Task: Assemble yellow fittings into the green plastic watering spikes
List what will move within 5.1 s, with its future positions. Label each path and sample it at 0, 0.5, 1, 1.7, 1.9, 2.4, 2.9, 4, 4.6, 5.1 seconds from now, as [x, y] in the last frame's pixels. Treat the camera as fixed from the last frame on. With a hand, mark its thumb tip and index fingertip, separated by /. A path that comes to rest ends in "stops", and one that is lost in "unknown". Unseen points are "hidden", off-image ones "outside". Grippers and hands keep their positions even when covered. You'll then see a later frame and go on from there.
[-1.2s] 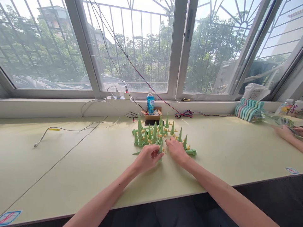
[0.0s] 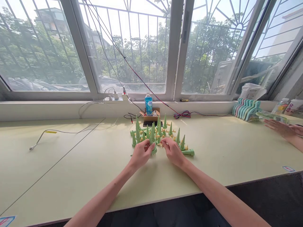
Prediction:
left hand: [155, 144]/[148, 151] [155, 142]/[149, 150] [156, 144]/[148, 150] [157, 146]/[148, 152] [157, 146]/[149, 152] [158, 143]/[149, 151] [158, 146]/[150, 152] [156, 141]/[156, 157] [159, 147]/[155, 156] [160, 150]/[156, 151]
right hand: [164, 141]/[160, 145] [162, 143]/[160, 147] [161, 144]/[159, 148] [161, 145]/[159, 149] [162, 145]/[159, 149] [160, 146]/[159, 148] [161, 146]/[161, 152] [163, 143]/[163, 148] stops

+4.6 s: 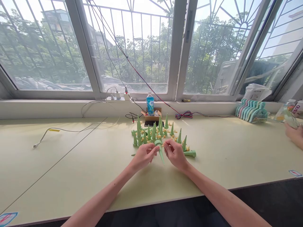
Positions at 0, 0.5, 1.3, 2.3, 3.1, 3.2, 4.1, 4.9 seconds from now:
left hand: [160, 147]/[156, 156] [161, 150]/[157, 152] [157, 142]/[156, 150] [161, 149]/[156, 157] [162, 150]/[160, 151] [161, 146]/[159, 148] [159, 144]/[161, 158] [161, 150]/[161, 148]

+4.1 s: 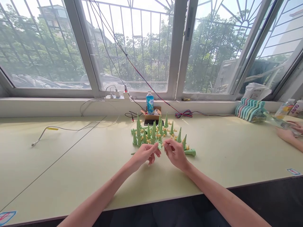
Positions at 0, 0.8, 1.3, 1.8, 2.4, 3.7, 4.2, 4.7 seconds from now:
left hand: [159, 143]/[161, 157] [161, 149]/[160, 147] [161, 146]/[158, 146] [158, 140]/[162, 156] [161, 146]/[160, 155] [160, 149]/[163, 146] [158, 141]/[158, 157] [162, 151]/[154, 153]

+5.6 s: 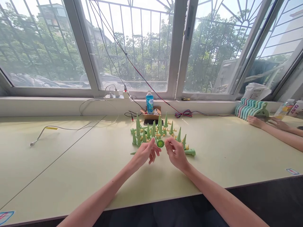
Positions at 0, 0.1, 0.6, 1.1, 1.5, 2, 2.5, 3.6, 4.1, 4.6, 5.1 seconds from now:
left hand: [155, 138]/[160, 154] [156, 139]/[159, 156] [158, 142]/[162, 153] [160, 148]/[164, 147] [161, 151]/[163, 146] [160, 147]/[162, 142] [160, 146]/[158, 155] [161, 147]/[159, 150] [157, 139]/[160, 157] [159, 145]/[163, 151] [160, 150]/[161, 143]

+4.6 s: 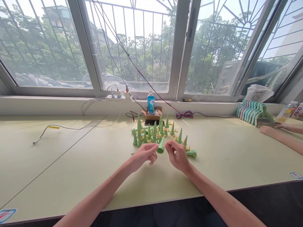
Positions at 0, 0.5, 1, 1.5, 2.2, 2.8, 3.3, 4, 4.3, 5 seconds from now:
left hand: [160, 146]/[164, 152] [161, 151]/[162, 144] [162, 150]/[162, 145] [159, 140]/[159, 159] [162, 148]/[159, 155] [163, 150]/[159, 144] [157, 140]/[158, 153] [157, 141]/[164, 156] [158, 142]/[164, 152] [160, 147]/[167, 146]

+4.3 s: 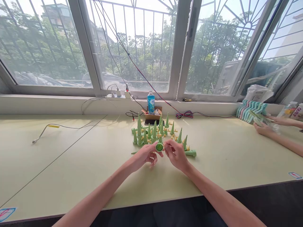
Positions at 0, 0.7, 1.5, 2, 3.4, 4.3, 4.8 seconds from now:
left hand: [158, 142]/[164, 152] [160, 146]/[167, 146] [162, 150]/[165, 145] [161, 146]/[161, 143] [161, 145]/[161, 158] [163, 151]/[162, 148] [163, 149]/[162, 146]

